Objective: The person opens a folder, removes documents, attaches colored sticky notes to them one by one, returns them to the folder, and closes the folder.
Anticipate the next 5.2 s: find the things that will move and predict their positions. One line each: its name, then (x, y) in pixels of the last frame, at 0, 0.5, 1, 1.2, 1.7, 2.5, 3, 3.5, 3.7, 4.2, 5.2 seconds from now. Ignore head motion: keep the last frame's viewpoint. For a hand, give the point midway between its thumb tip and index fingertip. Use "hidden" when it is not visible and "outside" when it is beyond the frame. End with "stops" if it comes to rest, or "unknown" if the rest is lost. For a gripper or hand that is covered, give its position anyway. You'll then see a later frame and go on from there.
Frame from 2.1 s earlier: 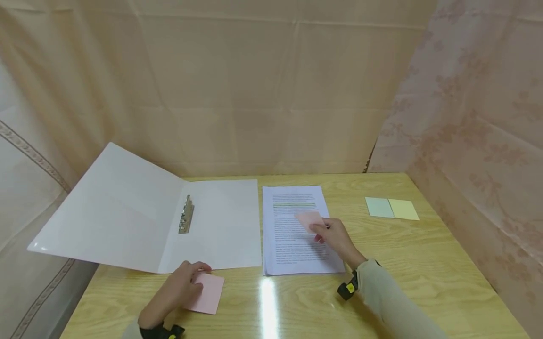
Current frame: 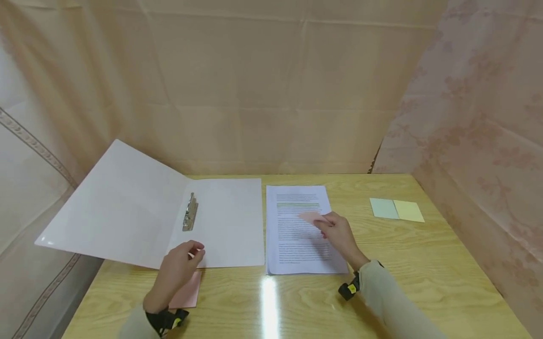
single pink sticky note: (311, 218) (310, 217) (307, 218) (305, 219) (301, 223) (288, 233) (290, 237) (289, 237) (286, 237) (286, 231) (286, 239)
left hand: (204, 251) (220, 245) (236, 243) (242, 241) (258, 236) (282, 235) (285, 238) (282, 237) (281, 238) (281, 231) (281, 238)
right hand: (316, 222) (314, 220) (312, 222) (310, 224) (306, 227) (298, 236) (296, 240) (291, 239) (293, 236) (295, 232) (292, 241)

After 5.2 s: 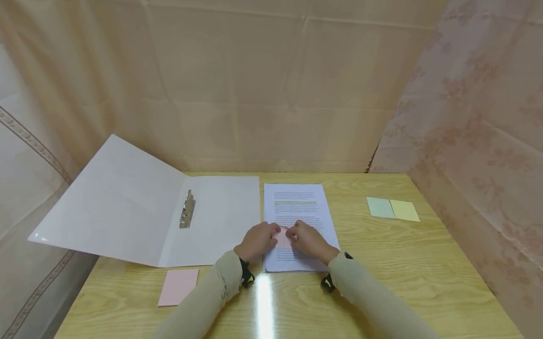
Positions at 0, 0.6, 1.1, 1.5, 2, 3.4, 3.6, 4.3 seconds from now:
left hand: (279, 236) (281, 234) (279, 233) (278, 233) (280, 234) (271, 227) stops
right hand: (289, 239) (282, 234) (287, 233) (287, 232) (288, 233) (296, 234) (297, 235) (325, 218)

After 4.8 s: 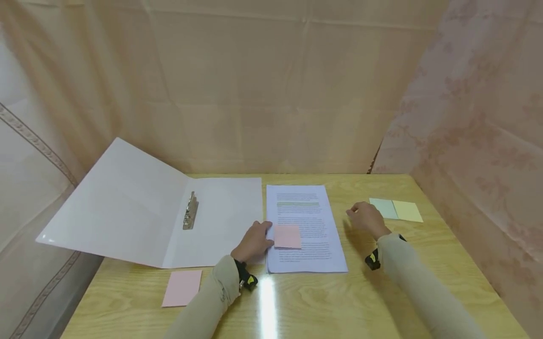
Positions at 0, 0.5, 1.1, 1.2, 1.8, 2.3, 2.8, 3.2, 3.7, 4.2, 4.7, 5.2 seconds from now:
green sticky note pad: (384, 208) (384, 208) (382, 205) (379, 206) (378, 207) (377, 208) (375, 209) (375, 210) (374, 208) (369, 207) (364, 205) (359, 205)
right hand: (350, 212) (366, 211) (374, 218) (374, 218) (377, 215) (380, 212) (378, 214) (380, 213) (385, 206) (380, 203) (375, 201) (369, 201)

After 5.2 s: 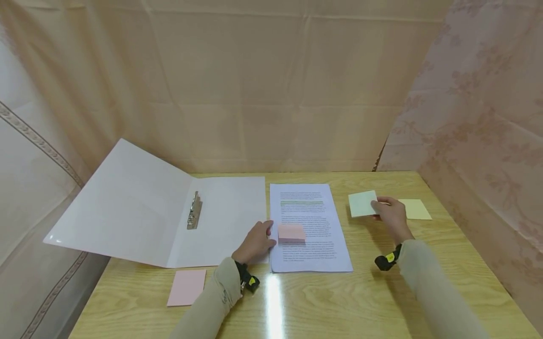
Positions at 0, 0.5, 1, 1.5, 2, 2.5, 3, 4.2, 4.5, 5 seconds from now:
green sticky note pad: (363, 203) (356, 205) (347, 205) (341, 206) (334, 205) (323, 208) (317, 211) (300, 220) (297, 224) (294, 226)
left hand: (274, 231) (274, 232) (274, 232) (274, 232) (275, 232) (275, 231) (275, 230) (290, 219) stops
right hand: (374, 200) (366, 201) (358, 201) (352, 201) (344, 199) (335, 203) (329, 206) (312, 215) (305, 221) (294, 232)

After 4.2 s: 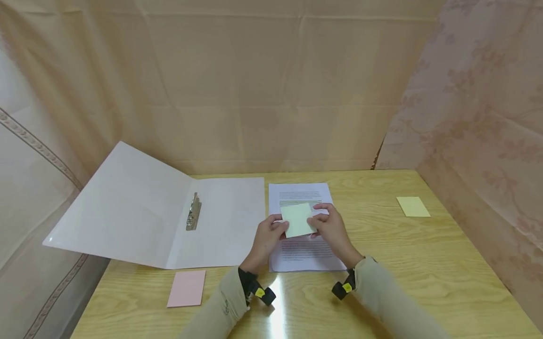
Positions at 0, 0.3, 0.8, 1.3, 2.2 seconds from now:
green sticky note pad: (298, 219) (295, 223) (292, 226) (292, 227) (295, 239)
right hand: (310, 214) (303, 220) (292, 232) (291, 234) (300, 226)

